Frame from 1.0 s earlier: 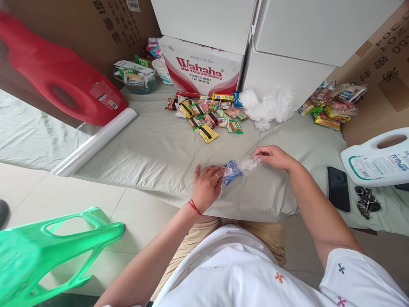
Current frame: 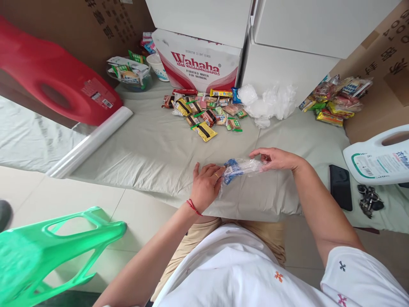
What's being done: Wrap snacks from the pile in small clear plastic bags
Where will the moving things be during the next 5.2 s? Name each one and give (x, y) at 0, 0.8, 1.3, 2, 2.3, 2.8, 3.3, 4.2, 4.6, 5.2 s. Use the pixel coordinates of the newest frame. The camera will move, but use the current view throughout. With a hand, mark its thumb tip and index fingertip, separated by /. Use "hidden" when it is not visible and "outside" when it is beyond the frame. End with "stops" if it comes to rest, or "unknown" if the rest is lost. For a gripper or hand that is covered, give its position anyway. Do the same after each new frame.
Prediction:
blue snack packets in clear plastic wrap: (233, 170) (233, 169) (236, 169) (228, 171) (227, 170) (225, 171) (224, 171) (224, 172) (228, 170) (228, 169)
left hand: (221, 177)/(226, 169) (221, 177)/(233, 167) (224, 176)/(236, 167) (207, 171)/(211, 162) (223, 203)/(218, 190) (191, 185)/(190, 190) (210, 175)/(204, 184) (217, 166)/(223, 168) (223, 174)/(227, 167) (228, 174)/(223, 160)
right hand: (259, 170)/(250, 158) (271, 179)/(262, 155) (247, 150)/(250, 153) (239, 164)/(232, 160) (240, 164)/(233, 160) (238, 165)/(234, 161) (241, 164)/(236, 159) (223, 179)/(221, 158) (252, 158)/(254, 147) (245, 156)/(248, 157)

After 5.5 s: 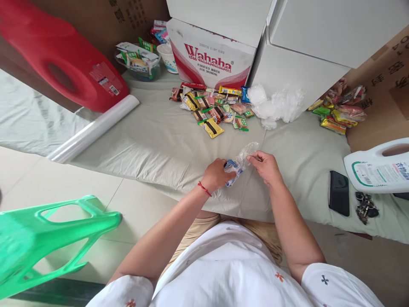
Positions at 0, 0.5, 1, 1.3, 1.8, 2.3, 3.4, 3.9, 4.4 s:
blue snack packets in clear plastic wrap: (232, 170) (227, 170) (226, 171) (225, 171) (225, 173) (226, 179) hidden hidden hidden
left hand: (235, 173)/(229, 170) (231, 174)/(228, 166) (227, 171)/(225, 160) (229, 167)/(226, 159) (229, 175)/(228, 167) (232, 176)/(231, 175) (204, 161)/(206, 163) (207, 166)/(210, 164) (168, 111)/(169, 112)
right hand: (246, 156)/(248, 161) (235, 179)/(226, 177) (227, 193)/(217, 189) (229, 195)/(222, 181) (232, 175)/(226, 166) (232, 176)/(225, 174) (342, 120)/(334, 126) unknown

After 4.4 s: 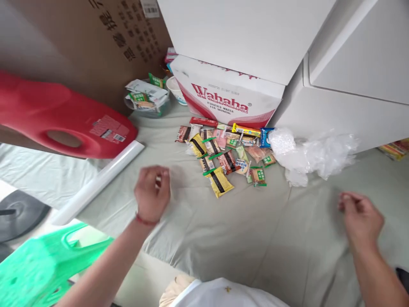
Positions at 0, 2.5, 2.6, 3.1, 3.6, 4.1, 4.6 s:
clear plastic tub: (148, 101) (394, 229) (407, 227) outside outside stops
white paper cup with teal pattern: (177, 90) (177, 90) (177, 90) (177, 90) (177, 90) (172, 92) (246, 198)
left hand: (169, 174)/(171, 172) (260, 228)/(257, 221) (254, 228)/(252, 224) (196, 233)/(196, 228) (168, 139)/(167, 140) (180, 97)/(176, 92) (225, 232)/(237, 231)

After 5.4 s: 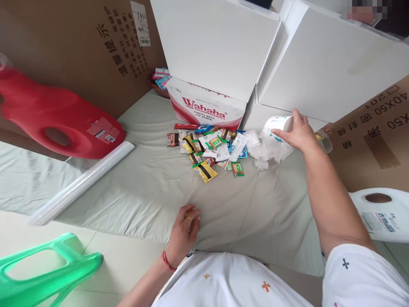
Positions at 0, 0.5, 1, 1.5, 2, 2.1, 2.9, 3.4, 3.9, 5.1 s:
white paper cup with teal pattern: (278, 129) (315, 126) (328, 167) (316, 143) stops
translucent red plastic bowl: (160, 86) (160, 86) (160, 86) (160, 86) (160, 86) (160, 86) (153, 97) (152, 114) (198, 114) (297, 190)
left hand: (197, 216)/(201, 212) (196, 218)/(201, 215) (198, 218)/(202, 215) (190, 213)/(194, 211) (159, 124)/(161, 124) (158, 112)/(160, 110) (164, 111)/(157, 105) (153, 129)/(152, 129) (174, 139)/(161, 135) unknown
right hand: (270, 133)/(289, 112) (308, 133)/(335, 111) (350, 172)/(332, 161) (296, 170)/(294, 174) (268, 195)/(269, 187) (268, 194)/(269, 187) (270, 193)/(270, 188) (273, 194)/(270, 191) (273, 195)/(270, 192) (315, 232)/(306, 220)

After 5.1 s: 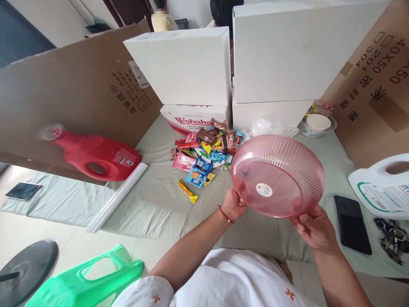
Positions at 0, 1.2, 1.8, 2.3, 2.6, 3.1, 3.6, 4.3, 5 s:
translucent red plastic bowl: (277, 176) hidden (328, 138) stops
small clear plastic bag: hidden hidden hidden (252, 188) (239, 196) (237, 212) (242, 202) (250, 202) (244, 216)

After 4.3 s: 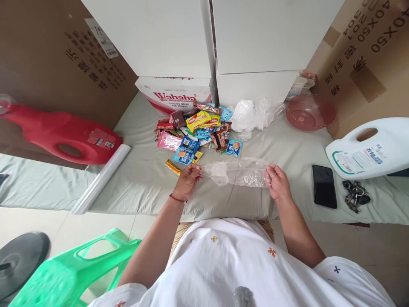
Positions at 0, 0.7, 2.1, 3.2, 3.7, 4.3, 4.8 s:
small clear plastic bag: (235, 173) (230, 185) (235, 184) (243, 185) (233, 186) (236, 190) (236, 190)
light blue cracker packet: (234, 148) (234, 148) (234, 148) (234, 148) (234, 148) (239, 151) (233, 176)
left hand: (202, 167)/(198, 170) (201, 182)/(198, 182) (200, 176)/(199, 175) (220, 174)/(220, 194) (204, 177)/(201, 178) (224, 194)/(225, 181) (225, 194)/(220, 174)
right hand: (265, 166)/(268, 171) (262, 171)/(260, 172) (266, 171)/(267, 162) (264, 174)/(267, 176) (265, 172)/(266, 172) (237, 153)/(240, 146) (231, 173)/(230, 167)

